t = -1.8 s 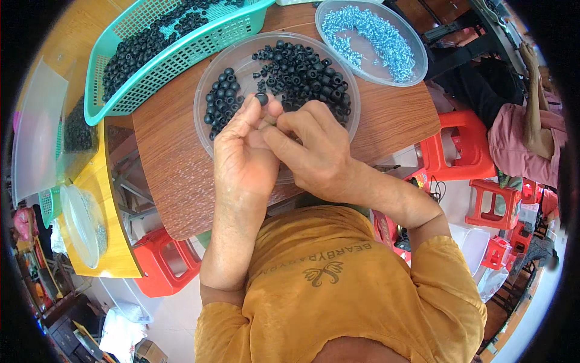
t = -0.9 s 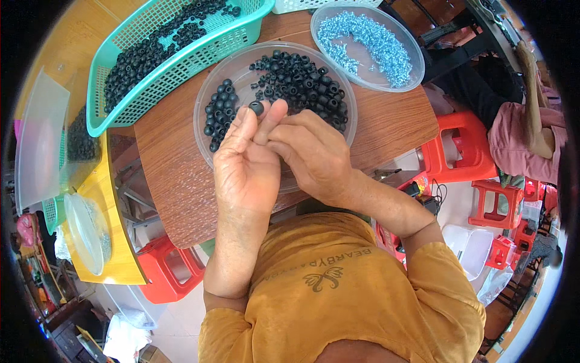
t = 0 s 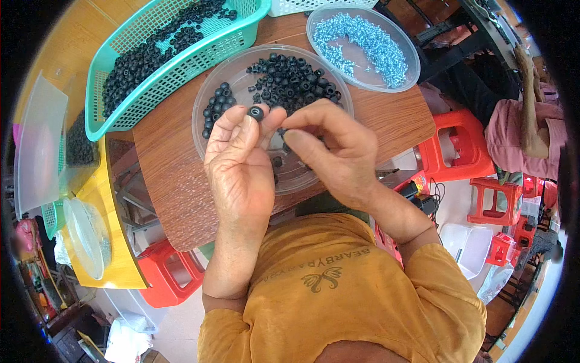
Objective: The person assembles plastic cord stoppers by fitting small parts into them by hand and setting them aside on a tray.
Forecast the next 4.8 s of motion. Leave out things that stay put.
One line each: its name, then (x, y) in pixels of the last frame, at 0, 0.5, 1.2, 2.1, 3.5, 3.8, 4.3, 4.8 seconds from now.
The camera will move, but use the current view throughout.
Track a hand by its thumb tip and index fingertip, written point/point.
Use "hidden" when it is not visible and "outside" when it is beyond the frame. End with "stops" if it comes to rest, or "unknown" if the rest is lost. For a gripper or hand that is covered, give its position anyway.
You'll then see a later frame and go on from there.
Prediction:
round black cord stopper shell: (256, 113) (281, 134) (287, 140) (292, 137) hidden hidden hidden hidden
left hand: (248, 126)/(241, 113) (275, 141)/(265, 127) (281, 144)/(273, 131) (275, 146)/(274, 133) (252, 118)/(249, 105) (285, 100)/(285, 84) (285, 100)/(280, 79) (272, 129)/(266, 111)
right hand: (289, 140)/(288, 128) (296, 138)/(293, 123) (300, 142)/(294, 132) (300, 146)/(302, 127) outside (331, 15)/(327, 12) (332, 52)/(326, 46) (296, 123)/(292, 114)

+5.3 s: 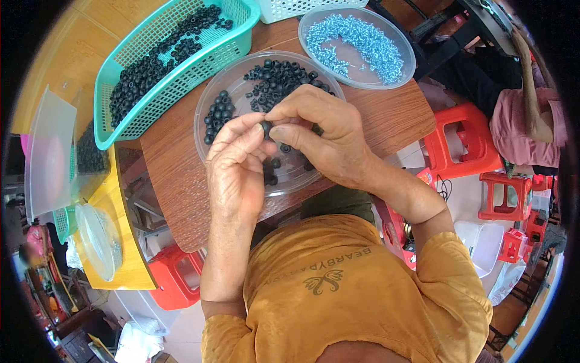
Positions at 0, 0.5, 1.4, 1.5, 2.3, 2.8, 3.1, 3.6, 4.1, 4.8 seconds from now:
round black cord stopper shell: (266, 130) (261, 136) (264, 134) (270, 135) (261, 128) (258, 127) (272, 131) (273, 130) (274, 130) (279, 131)
left hand: (256, 130)/(254, 120) (251, 139)/(249, 135) (260, 139)/(248, 138) (266, 141)/(257, 140) (249, 133)/(247, 126) (248, 130)/(248, 122) (259, 134)/(256, 127) (259, 133)/(258, 126) (261, 132)/(262, 126) (266, 133)/(266, 126)
right hand: (282, 131)/(278, 124) (276, 136)/(270, 128) (285, 143)/(280, 127) (281, 149)/(277, 131) (273, 169)/(275, 159) (294, 163)/(290, 152) (385, 69)/(383, 63) (378, 69)/(377, 68) (373, 64)/(373, 65) (369, 66)/(373, 66)

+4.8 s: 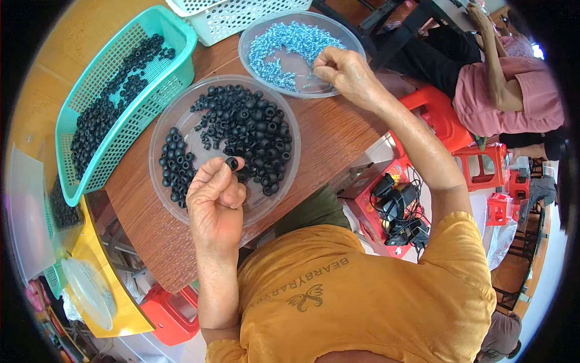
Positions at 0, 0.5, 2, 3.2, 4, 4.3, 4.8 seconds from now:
round black cord stopper shell: (231, 163) (232, 164) (199, 151) (210, 173) (227, 186) stops
small bluish metal spring: hidden (237, 162) hidden (210, 172) hidden hidden hidden
small black plastic plunger: hidden hidden (215, 199) (228, 186) (231, 181) (227, 176) (227, 175)
left hand: (218, 168)/(218, 161) (221, 170)/(217, 159) (188, 160)/(190, 153) (200, 182)/(196, 173) (225, 194)/(212, 180) (226, 193)/(216, 179) (229, 192)/(220, 183)
right hand: (318, 72)/(322, 71) (247, 162)/(246, 153) (234, 193)/(222, 190) (235, 197)/(230, 181) (242, 188)/(236, 175) (242, 186)/(236, 174) (242, 182)/(236, 175)

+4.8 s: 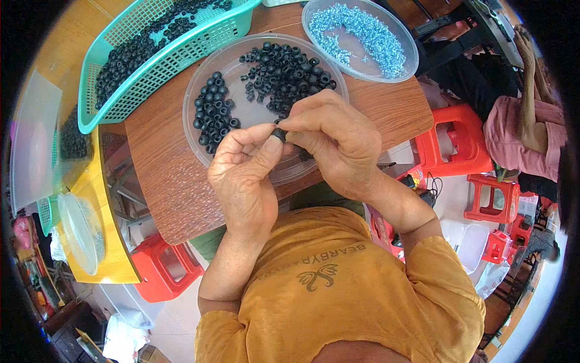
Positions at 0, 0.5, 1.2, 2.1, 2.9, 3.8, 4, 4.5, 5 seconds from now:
round black cord stopper shell: (278, 135) (274, 128) (282, 121) hidden hidden hidden hidden hidden hidden
left hand: (274, 142)/(265, 131) (263, 134)/(259, 123) (273, 134)/(273, 126) (224, 75)/(225, 65) (281, 81)/(289, 65) (279, 119)/(263, 99) (279, 126)/(261, 113) (276, 132)/(267, 118) (273, 122)/(261, 110)
right hand: (291, 134)/(289, 124) (287, 135)/(283, 118) (293, 143)/(296, 129) outside outside (291, 117)/(288, 103) (291, 123)/(288, 110) (290, 123)/(287, 110) (287, 123)/(283, 113)

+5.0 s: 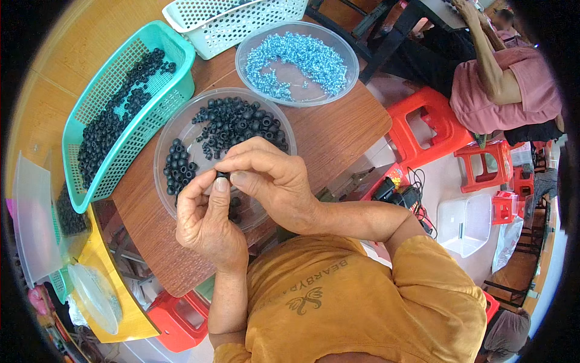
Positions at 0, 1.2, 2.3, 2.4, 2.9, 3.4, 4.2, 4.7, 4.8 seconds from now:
round black cord stopper shell: (222, 175) (232, 185) (219, 187) (218, 186) (214, 183) (211, 181) (208, 182) stops
small bluish metal spring: hidden hidden (223, 183) (222, 185) (219, 182) (209, 170) (211, 167) (217, 167) (217, 166)
left hand: (223, 181)/(211, 174) (225, 191)/(217, 182) (223, 195)/(214, 183) (223, 194)/(214, 183) (218, 191)/(212, 181) (204, 177)/(207, 175) (200, 184)/(201, 177) (202, 189)/(195, 179) (204, 189)/(196, 179)
right hand: (234, 180)/(227, 173) (309, 81)/(310, 78) (220, 171)/(214, 160) (221, 173)/(215, 163) (219, 173)/(212, 164) (223, 169)/(219, 163) (221, 166)/(217, 161) (223, 167)/(215, 156) (223, 168)/(214, 155)

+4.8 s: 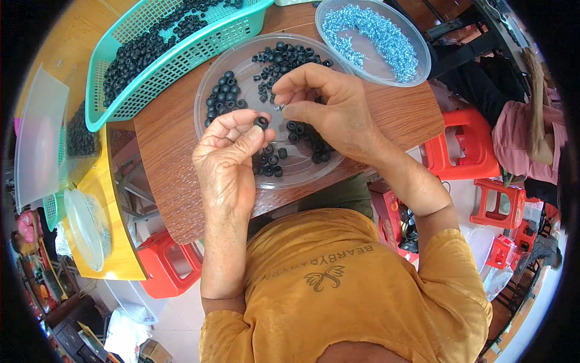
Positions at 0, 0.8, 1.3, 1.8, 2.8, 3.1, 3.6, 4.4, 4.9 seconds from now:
round black cord stopper shell: (261, 123) (256, 128) (252, 131) (240, 133) (262, 132) (261, 130) (267, 134) (271, 130) (280, 128)
small bluish metal spring: (279, 108) (263, 120) (253, 129) (240, 131) hidden hidden hidden hidden hidden
left hand: (257, 129)/(250, 115) (260, 134)/(246, 122) (246, 140)/(236, 129) (231, 143)/(224, 129) (254, 138)/(245, 128) (253, 138)/(243, 128) (259, 139)/(248, 130) (264, 137)/(252, 131) (270, 135)/(255, 129)
right hand: (286, 111)/(280, 95) (285, 142)/(266, 124) (286, 97)/(271, 85) (248, 79)/(247, 76) (271, 121)/(264, 112) (274, 126)/(269, 116) (279, 135)/(276, 123) (283, 128)/(280, 118) (284, 134)/(283, 113)

